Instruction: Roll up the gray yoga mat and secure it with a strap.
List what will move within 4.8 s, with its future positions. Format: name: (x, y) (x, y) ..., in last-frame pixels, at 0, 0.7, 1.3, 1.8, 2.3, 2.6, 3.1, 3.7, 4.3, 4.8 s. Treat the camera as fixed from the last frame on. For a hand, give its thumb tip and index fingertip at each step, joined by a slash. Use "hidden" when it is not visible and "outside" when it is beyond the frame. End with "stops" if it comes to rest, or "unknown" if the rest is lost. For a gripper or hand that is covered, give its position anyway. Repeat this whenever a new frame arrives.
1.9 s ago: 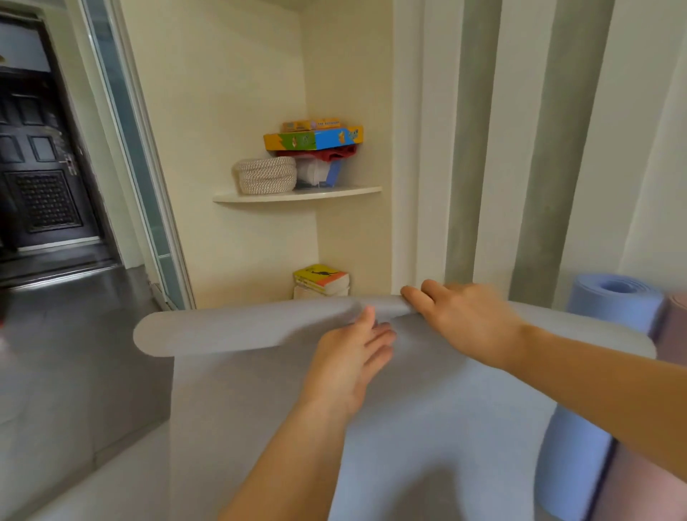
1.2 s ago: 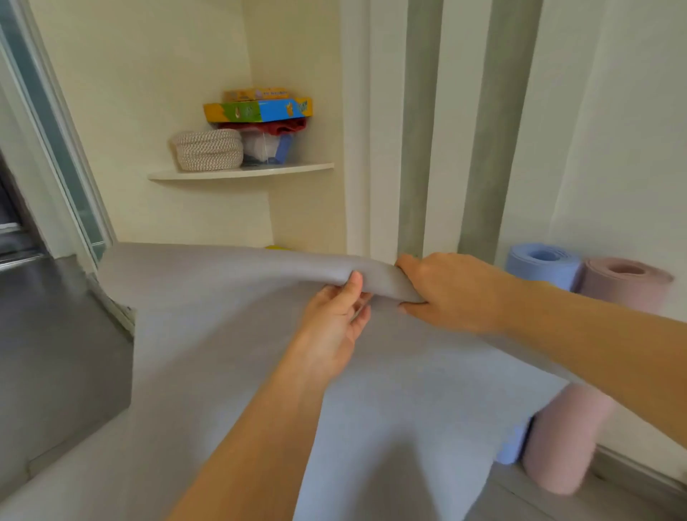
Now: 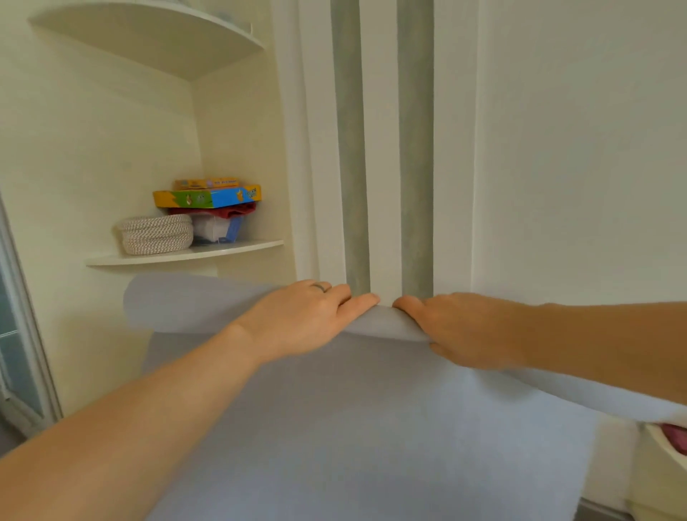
gray yoga mat: (376, 392) (359, 385) (355, 398) (347, 404) (341, 410) (342, 437) (290, 409) (350, 385) (391, 382) (452, 457)
left hand: (325, 306)/(367, 290) (330, 315)/(365, 284) (345, 334)/(354, 318) (313, 338)/(341, 316) (309, 336)/(339, 309) (347, 360)/(336, 368) (340, 360)/(357, 348) (421, 320)/(426, 315) (446, 319)/(460, 317) (443, 359)/(446, 352)
right hand: (423, 335)/(401, 314) (394, 335)/(377, 305) (382, 351)/(367, 313) (384, 342)/(364, 313) (383, 347)/(383, 339) (388, 364)/(390, 356) (370, 410)/(357, 349) (452, 346)/(440, 315) (478, 366)/(445, 313) (479, 407)/(456, 380)

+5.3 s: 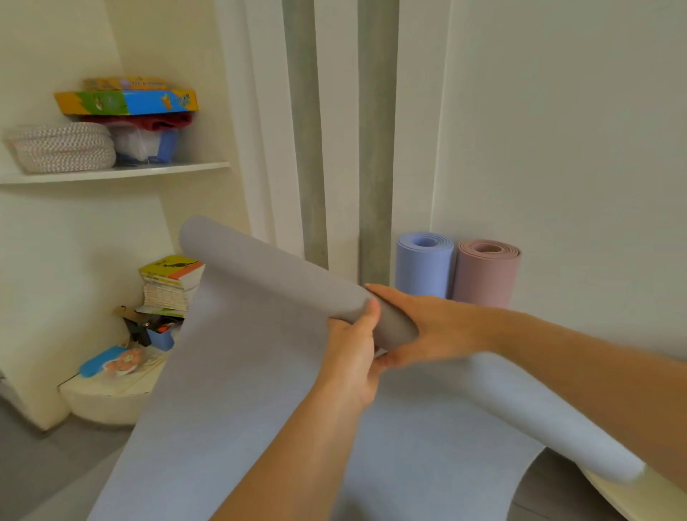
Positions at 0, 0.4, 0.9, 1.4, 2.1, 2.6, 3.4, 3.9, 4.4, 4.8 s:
gray yoga mat: (311, 354) (329, 337) (309, 326) (293, 332) (348, 369) (292, 410) (292, 413) (276, 444) (282, 422) (266, 421)
left hand: (375, 295)/(374, 293) (408, 294)/(401, 277) (391, 275)/(376, 259) (351, 271)/(362, 256) (342, 287)/(290, 277) (360, 360)/(344, 352) (361, 375)/(356, 353) (352, 409)/(342, 385) (354, 375)/(350, 354) (341, 371)/(330, 358)
right hand: (378, 358)/(354, 287) (402, 342)/(371, 298) (383, 320)/(368, 237) (397, 335)/(378, 290) (376, 379)/(361, 333) (365, 421)/(359, 350) (371, 424)/(359, 372) (359, 464)/(345, 383) (364, 438)/(351, 395) (337, 436)/(341, 360)

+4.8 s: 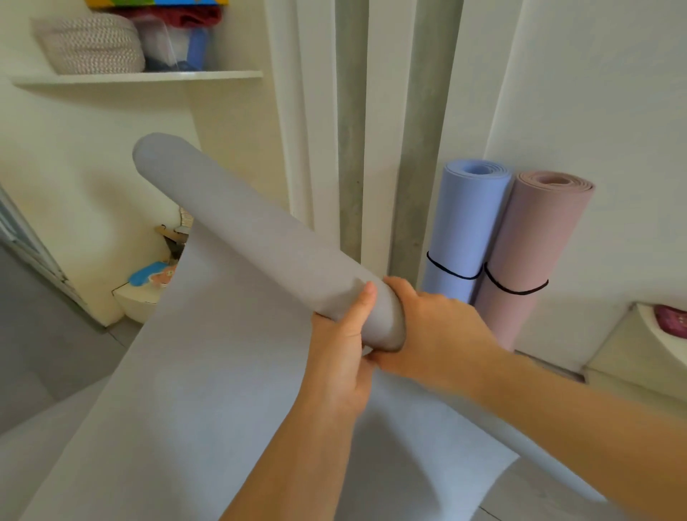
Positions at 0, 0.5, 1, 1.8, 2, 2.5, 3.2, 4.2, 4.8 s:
gray yoga mat: (295, 328) (300, 308) (293, 351) (295, 364) (302, 359) (307, 369) (330, 378) (309, 363) (301, 369)
left hand: (375, 287)/(364, 275) (370, 267)/(371, 249) (342, 301)/(335, 302) (356, 349)/(349, 331) (363, 354)/(362, 333) (376, 366)/(378, 354) (392, 390)/(395, 369) (373, 378)/(371, 359) (375, 382)/(371, 364)
right hand: (366, 349)/(375, 279) (393, 338)/(375, 311) (369, 364)/(378, 328) (372, 390)/(357, 356) (394, 390)/(368, 355) (376, 389)/(395, 337) (409, 415)/(397, 375) (386, 414)/(378, 355) (376, 407)/(390, 347)

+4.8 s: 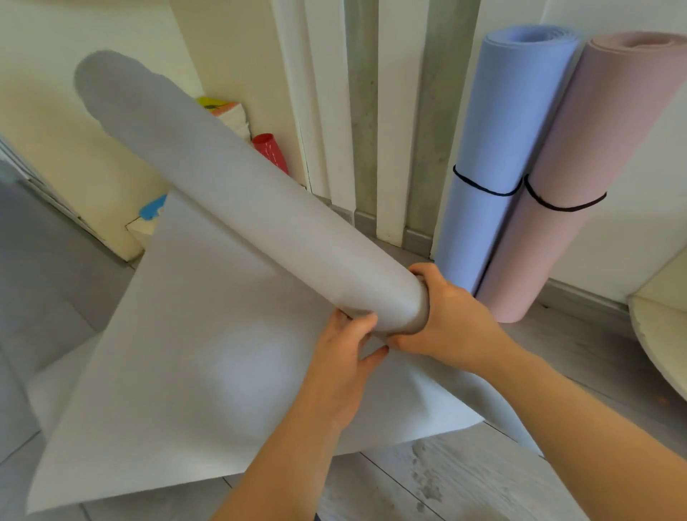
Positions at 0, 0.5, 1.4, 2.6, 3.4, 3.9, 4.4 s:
gray yoga mat: (295, 295) (304, 261) (340, 245) (346, 349) (344, 348) (337, 302) (347, 303)
left hand: (381, 310)/(378, 290) (366, 238)/(372, 228) (373, 209)/(387, 197) (354, 324)/(363, 315) (341, 311)/(345, 300) (348, 297)/(351, 287) (341, 282)/(352, 265)
right hand: (382, 336)/(401, 271) (385, 292)/(405, 222) (412, 241)/(403, 182) (372, 365)/(370, 335) (352, 342)/(349, 318) (356, 334)/(367, 267) (361, 305)/(352, 277)

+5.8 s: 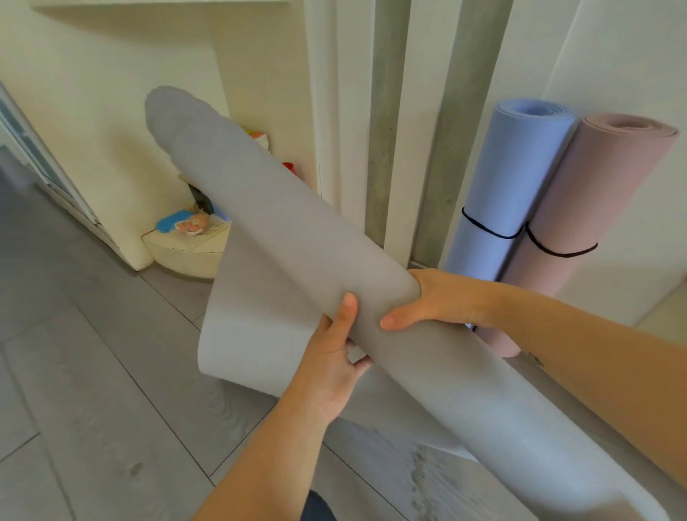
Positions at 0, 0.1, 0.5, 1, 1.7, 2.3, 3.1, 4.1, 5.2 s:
gray yoga mat: (354, 295) (358, 306) (339, 312) (335, 280) (311, 258) (306, 246) (285, 236) (331, 219) (336, 154)
left hand: (353, 291)/(361, 284) (347, 297)/(354, 296) (335, 295)/(333, 290) (324, 261)/(319, 245) (305, 249)/(283, 273) (329, 267)/(318, 245) (314, 258)/(316, 233) (328, 233)/(324, 223) (338, 145)/(329, 140)
right hand: (377, 333)/(372, 303) (366, 336)/(375, 291) (358, 344)/(352, 275) (400, 293)/(383, 275) (340, 319)/(345, 276) (356, 264)/(331, 260) (309, 295)/(317, 207) (356, 265)/(371, 206) (390, 205)/(381, 156)

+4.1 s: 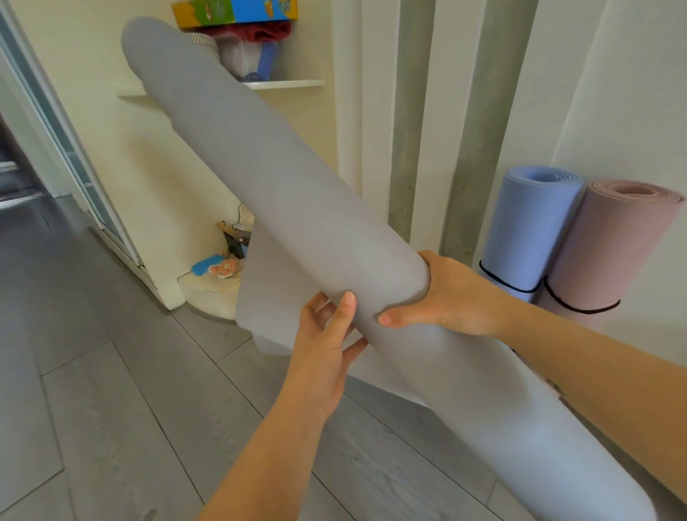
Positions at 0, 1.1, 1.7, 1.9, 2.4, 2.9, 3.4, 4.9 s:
gray yoga mat: (354, 279) (360, 230) (364, 228) (374, 226) (369, 249) (341, 245) (342, 238) (300, 263)
left hand: (352, 293)/(348, 281) (363, 228)/(354, 213) (390, 260)/(360, 224) (391, 273)/(369, 230) (373, 258)/(344, 223) (367, 261)/(333, 244) (367, 286)/(324, 244) (229, 304)/(231, 216)
right hand: (376, 321)/(390, 267) (405, 274)/(398, 230) (390, 281)/(394, 221) (438, 281)/(406, 231) (411, 272)/(382, 240) (384, 264)/(377, 250) (368, 327)/(360, 249) (325, 253)/(334, 274)

